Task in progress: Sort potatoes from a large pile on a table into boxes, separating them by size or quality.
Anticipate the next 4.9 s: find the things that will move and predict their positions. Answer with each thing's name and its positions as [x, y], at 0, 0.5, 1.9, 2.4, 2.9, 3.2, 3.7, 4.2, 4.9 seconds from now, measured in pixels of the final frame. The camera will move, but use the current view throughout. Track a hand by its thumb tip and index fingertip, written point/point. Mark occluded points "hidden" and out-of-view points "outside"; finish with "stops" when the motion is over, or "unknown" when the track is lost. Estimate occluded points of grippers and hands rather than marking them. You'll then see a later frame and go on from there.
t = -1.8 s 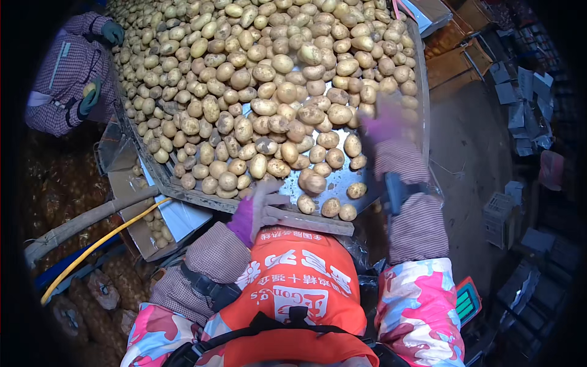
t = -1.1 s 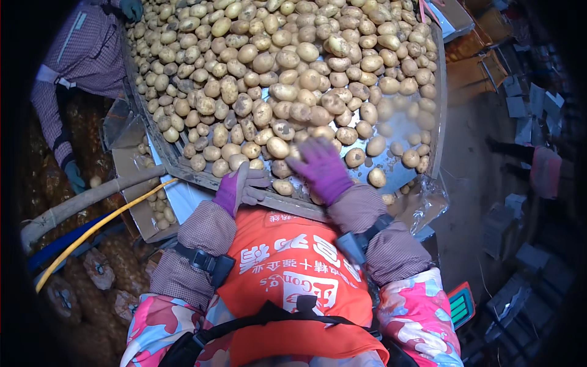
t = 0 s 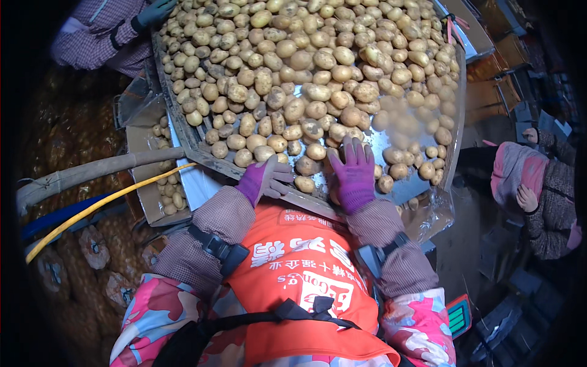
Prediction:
long yellow potato: hidden hidden hidden hidden hidden hidden [278, 199] [274, 210] [275, 208]
left hand: [279, 152]/[291, 169] [277, 162]/[306, 167] [174, 196]/[183, 196] [267, 156]/[280, 170] [270, 155]/[281, 171] [276, 158]/[290, 170] [282, 176]/[296, 178] [285, 175]/[308, 181] [283, 174]/[304, 181]
right hand: [345, 173]/[339, 153] [335, 131]/[341, 106] [363, 194]/[370, 183] [392, 167]/[402, 153] [353, 134]/[362, 125] [358, 137]/[368, 133] [335, 167]/[339, 155] [400, 167]/[403, 152] [449, 180]/[440, 170]

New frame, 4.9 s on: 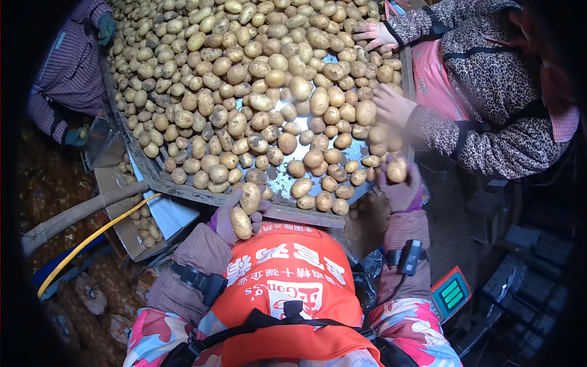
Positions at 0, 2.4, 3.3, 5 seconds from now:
long yellow potato: [240, 223] [216, 244] [146, 259] hidden
long yellow potato: [249, 197] [212, 219] [132, 246] hidden
round yellow potato: [396, 170] [230, 228] [142, 240] hidden
left hand: [241, 188]/[264, 191] [198, 208]/[228, 205] [122, 238]/[129, 233] [219, 168]/[236, 185]
right hand: [412, 162]/[401, 153] [361, 128]/[365, 117] [282, 186]/[282, 163] [333, 180]/[337, 175]

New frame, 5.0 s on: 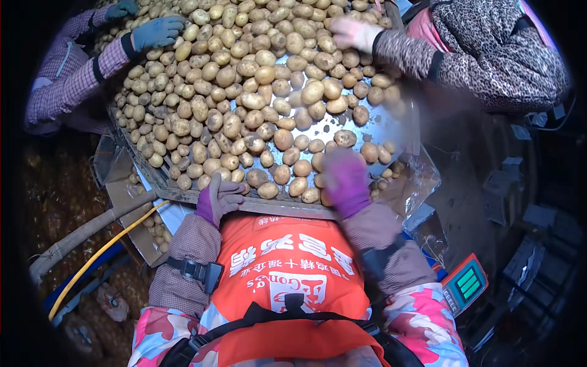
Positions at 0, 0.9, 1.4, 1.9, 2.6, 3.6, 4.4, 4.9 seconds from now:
oval yellow potato: hidden [268, 191] [252, 207] [265, 218] [247, 220] hidden hidden hidden
large oval potato: hidden hidden hidden [292, 193] [257, 195] hidden hidden hidden
left hand: [221, 171]/[240, 186] [254, 176]/[280, 180] [260, 193]/[268, 183] [283, 209]/[295, 188] [235, 194]/[264, 192] [223, 198]/[240, 188] [184, 222]/[195, 214] [269, 173]/[290, 174]
right hand: [336, 171]/[339, 166] [299, 169]/[296, 148] [297, 146]/[299, 125] [363, 104]/[361, 89] [372, 121]/[377, 104] [260, 198]/[259, 177] [317, 115]/[314, 97] [292, 188]/[292, 157]

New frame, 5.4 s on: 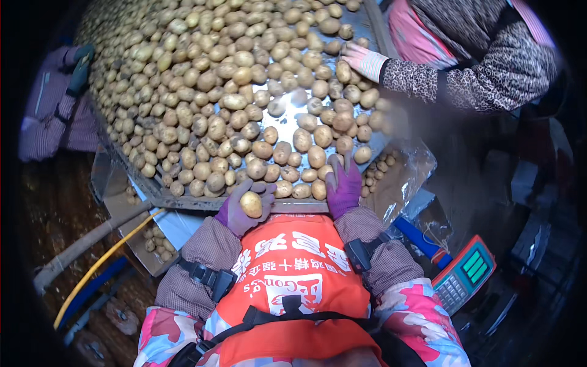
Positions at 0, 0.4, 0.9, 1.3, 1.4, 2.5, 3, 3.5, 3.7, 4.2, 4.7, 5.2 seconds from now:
smooth golden potato: [251, 204] [262, 197] [253, 200] [254, 203] [254, 203] hidden hidden hidden hidden hidden hidden hidden
speckled tan potato: hidden hidden hidden hidden hidden hidden [374, 123] [274, 200] [271, 202] [266, 195] [273, 202] [255, 202]
long pale potato: hidden hidden hidden hidden hidden hidden hidden hidden [362, 114] [273, 163] [277, 170] [258, 171]
round yellow potato: hidden hidden hidden hidden hidden hidden hidden hidden hidden hidden [291, 187] [271, 188]
left hand: [264, 188]/[269, 188] [266, 172]/[278, 177] [251, 173]/[267, 182] [252, 179]/[269, 183] [253, 178]/[270, 182] [151, 236]/[163, 230] [225, 194]/[246, 193] [290, 192]/[295, 170] [290, 194]/[296, 167] [266, 157]/[292, 157] [291, 170]/[295, 156] [256, 173]/[281, 158]
right hand: [333, 176]/[339, 157] [324, 197]/[335, 175] [357, 169]/[362, 165] [352, 187]/[362, 179] [353, 192]/[364, 184] [323, 135]/[324, 119] [362, 138]/[365, 117] [372, 100]/[379, 88] [357, 124]/[362, 109] [378, 84]/[381, 70] [366, 68]/[360, 52] [323, 103]/[333, 77]

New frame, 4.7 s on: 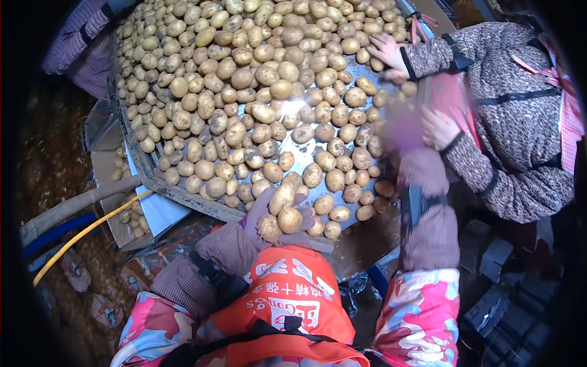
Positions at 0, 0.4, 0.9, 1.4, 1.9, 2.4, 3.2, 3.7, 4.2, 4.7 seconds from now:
speckled tan potato: [269, 228] [253, 226] [197, 261] hidden hidden hidden hidden hidden hidden hidden
long pale potato: [282, 198] [264, 197] [193, 225] hidden hidden hidden hidden hidden hidden hidden
round yellow potato: [290, 219] [273, 218] [203, 248] hidden hidden hidden hidden hidden hidden hidden
oval yellow potato: hidden [358, 140] [211, 224] hidden hidden hidden hidden hidden hidden hidden
round tan potato: hidden hidden hidden hidden hidden hidden [357, 171] [265, 226] [268, 224] hidden
smooth yellow potato: hidden hidden hidden hidden hidden hidden hidden hidden [301, 202] [166, 256]
left hand: [296, 204]/[302, 189] [263, 199]/[290, 190] [212, 229]/[217, 226] [142, 227]/[151, 220] [140, 267]/[139, 264] [167, 240]/[169, 220] [281, 207]/[290, 207] [278, 211]/[286, 215] [289, 231]/[297, 191] [158, 250]/[173, 236]
right hand: [392, 121]/[393, 103] [347, 150]/[364, 125] [389, 130]/[402, 110] [267, 210]/[279, 173] [283, 223]/[281, 213] [379, 163]/[389, 146] [357, 179]/[365, 159] [367, 152]/[375, 117] [284, 211]/[304, 175] [169, 271]/[160, 236]

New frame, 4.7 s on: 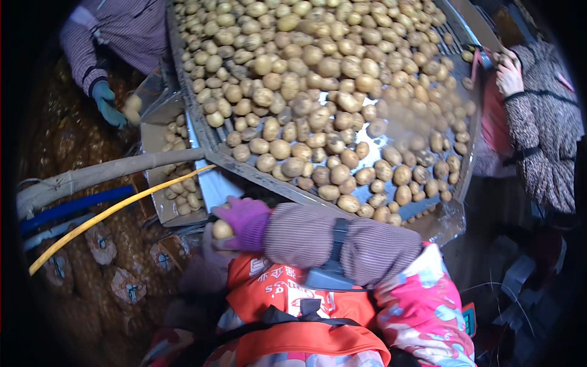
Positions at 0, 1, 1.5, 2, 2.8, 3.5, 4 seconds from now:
left hand: [212, 224]/[231, 211] [290, 175]/[307, 183] [299, 166]/[305, 177] [299, 163]/[304, 177] [300, 162]/[307, 173] [303, 163]/[312, 175] [326, 206]/[339, 207]
right hand: [224, 247]/[218, 209] [422, 208]/[432, 191] [433, 207]/[438, 198] [374, 183]/[381, 165] [411, 205]/[410, 185] [408, 192]/[411, 177] [408, 163]/[412, 144]

